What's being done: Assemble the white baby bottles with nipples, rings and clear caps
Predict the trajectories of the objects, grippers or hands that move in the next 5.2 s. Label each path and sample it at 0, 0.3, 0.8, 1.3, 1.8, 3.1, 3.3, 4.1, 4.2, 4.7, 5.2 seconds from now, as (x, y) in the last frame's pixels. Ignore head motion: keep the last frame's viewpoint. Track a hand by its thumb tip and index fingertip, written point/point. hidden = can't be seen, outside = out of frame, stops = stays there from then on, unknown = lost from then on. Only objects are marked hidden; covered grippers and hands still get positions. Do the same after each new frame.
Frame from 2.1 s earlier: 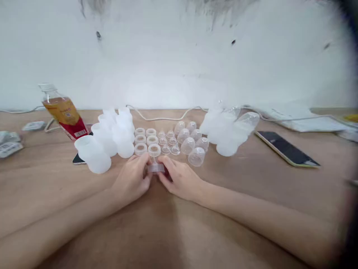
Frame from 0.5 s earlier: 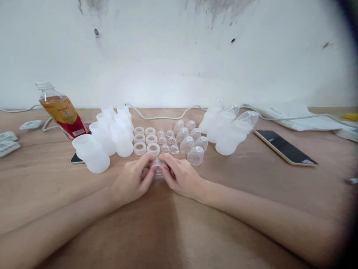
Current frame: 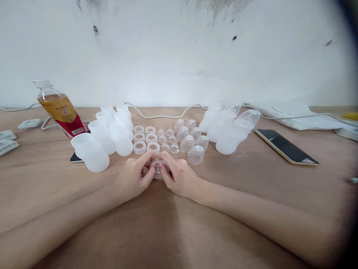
white screw ring: (158, 164) (158, 163) (158, 165) (156, 167) (158, 162) (158, 164) (157, 162) (155, 162) (155, 163) (160, 162) (166, 157)
clear silicone nipple: (158, 163) (158, 161) (158, 159) (156, 162) (157, 155) (158, 157) (157, 157) (156, 155) (157, 155) (168, 159) (176, 156)
white baby bottle body: (92, 153) (92, 153) (92, 153) (92, 153) (92, 153) (92, 153) (92, 153) (92, 153) (92, 153) (92, 152) (145, 153)
left hand: (154, 165)/(155, 166) (154, 164)/(155, 165) (153, 167)/(154, 163) (154, 170)/(154, 165) (153, 164)/(156, 159) (151, 167)/(153, 161) (155, 166)/(154, 161) (150, 165)/(155, 156) (152, 167)/(156, 152) (96, 159)/(86, 145) (145, 164)/(141, 148)
right hand: (161, 166)/(156, 163) (161, 166)/(156, 162) (161, 168)/(155, 161) (161, 173)/(154, 161) (165, 166)/(154, 155) (162, 169)/(156, 158) (165, 164)/(158, 157) (160, 162)/(164, 152) (160, 165)/(163, 150) (165, 168)/(160, 152) (170, 161)/(167, 148)

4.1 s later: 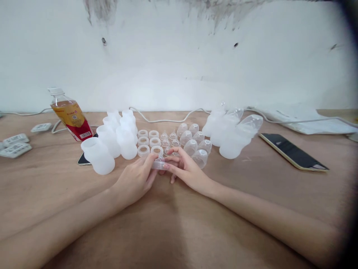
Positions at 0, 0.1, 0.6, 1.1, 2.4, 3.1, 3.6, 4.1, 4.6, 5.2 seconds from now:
white screw ring: (159, 165) (159, 167) (164, 165) (170, 160) (174, 168) (175, 166) (175, 166) (177, 164) (176, 165) (178, 169)
clear silicone nipple: (161, 158) (161, 159) (172, 163) (179, 160) (184, 166) (185, 167) (185, 165) (187, 165) (186, 165) (188, 170)
white baby bottle body: (99, 156) (99, 156) (100, 155) (150, 156) (151, 172) (153, 169) (152, 167) (153, 165) (153, 167) (154, 169)
left hand: (154, 168)/(159, 160) (156, 170)/(160, 155) (103, 161)/(94, 148) (150, 167)/(146, 152) (152, 175)/(156, 164) (150, 173)/(157, 157) (149, 169)/(149, 153) (147, 165)/(147, 153) (147, 166)/(148, 155) (150, 178)/(151, 157)
right hand: (165, 165)/(168, 155) (165, 168)/(167, 154) (169, 172)/(164, 156) (174, 164)/(171, 152) (176, 180)/(171, 159) (173, 177)/(171, 158) (175, 177)/(173, 157) (175, 175)/(174, 156) (175, 177)/(174, 157) (176, 182)/(175, 162)

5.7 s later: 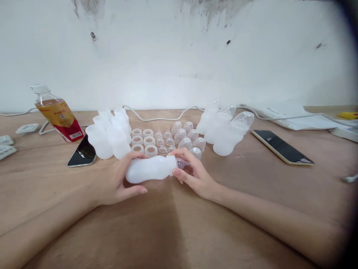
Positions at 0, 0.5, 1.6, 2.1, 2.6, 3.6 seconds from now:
white screw ring: (172, 164) (170, 166) (170, 164) (163, 154) (153, 146) (163, 154)
clear silicone nipple: (181, 164) (179, 165) (176, 162) (172, 150) (161, 141) (172, 152)
white baby bottle body: (148, 170) (148, 171) (147, 170) (142, 163) (133, 160) (142, 165)
clear dome cap: (195, 153) (195, 153) (195, 153) (193, 157) (177, 142) (174, 151)
left hand: (146, 187)/(145, 158) (145, 178)/(148, 164) (148, 177)/(147, 162) (144, 168)/(141, 156) (132, 159)/(133, 157) (142, 171)/(142, 159)
right hand: (172, 170)/(169, 160) (169, 172)/(170, 163) (174, 158)/(171, 166) (191, 159)/(195, 151) (184, 140)/(179, 133) (176, 160)/(169, 142)

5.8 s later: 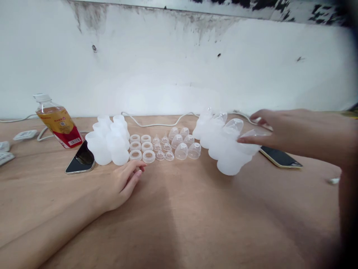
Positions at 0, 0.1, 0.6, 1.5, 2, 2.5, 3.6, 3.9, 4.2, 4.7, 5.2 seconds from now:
white screw ring: (149, 156) (149, 156) (149, 156) (148, 156) (148, 177) (139, 168) (147, 174) (147, 174) (147, 174) (152, 170) (154, 173)
clear silicone nipple: (160, 155) (160, 155) (160, 155) (160, 155) (157, 159) (161, 172) (163, 168) (163, 169) (163, 167) (162, 171) (160, 172)
left hand: (140, 171)/(146, 169) (142, 175)/(149, 169) (148, 200)/(159, 172) (147, 181)/(152, 162) (148, 185)/(157, 169) (141, 175)/(145, 160) (146, 183)/(149, 167) (146, 183)/(148, 167) (145, 182)/(148, 167) (153, 177)/(154, 161) (156, 180)/(158, 166)
right hand: (236, 134)/(254, 120) (233, 123)/(243, 120) unknown

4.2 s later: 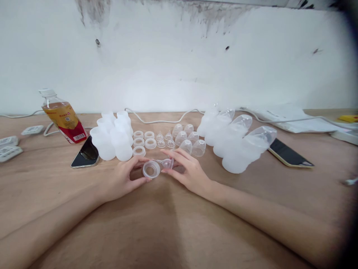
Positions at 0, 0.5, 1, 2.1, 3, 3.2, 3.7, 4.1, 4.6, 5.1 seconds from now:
white screw ring: (151, 170) (156, 165) (158, 169) (157, 166) (160, 173) (159, 174) (160, 170) (157, 169) (158, 171) (160, 166)
clear silicone nipple: (167, 163) (166, 167) (164, 168) (160, 165) (160, 169) (159, 170) (158, 165) (157, 165) (157, 164) (158, 160)
left hand: (149, 178)/(152, 163) (156, 174)/(158, 158) (160, 177)/(162, 162) (159, 176)/(159, 160) (155, 171)/(156, 171) (154, 171)/(156, 172) (153, 173)/(153, 173) (150, 171)/(154, 169) (151, 172)/(154, 170) (153, 171)/(156, 166)
right hand: (165, 171)/(162, 154) (163, 174)/(164, 164) (161, 173)/(161, 167) (164, 171)/(159, 166) (164, 170)/(164, 173) (164, 170)/(163, 173) (166, 172)/(161, 169) (163, 174)/(158, 167) (163, 175)/(156, 166) (165, 170)/(158, 163)

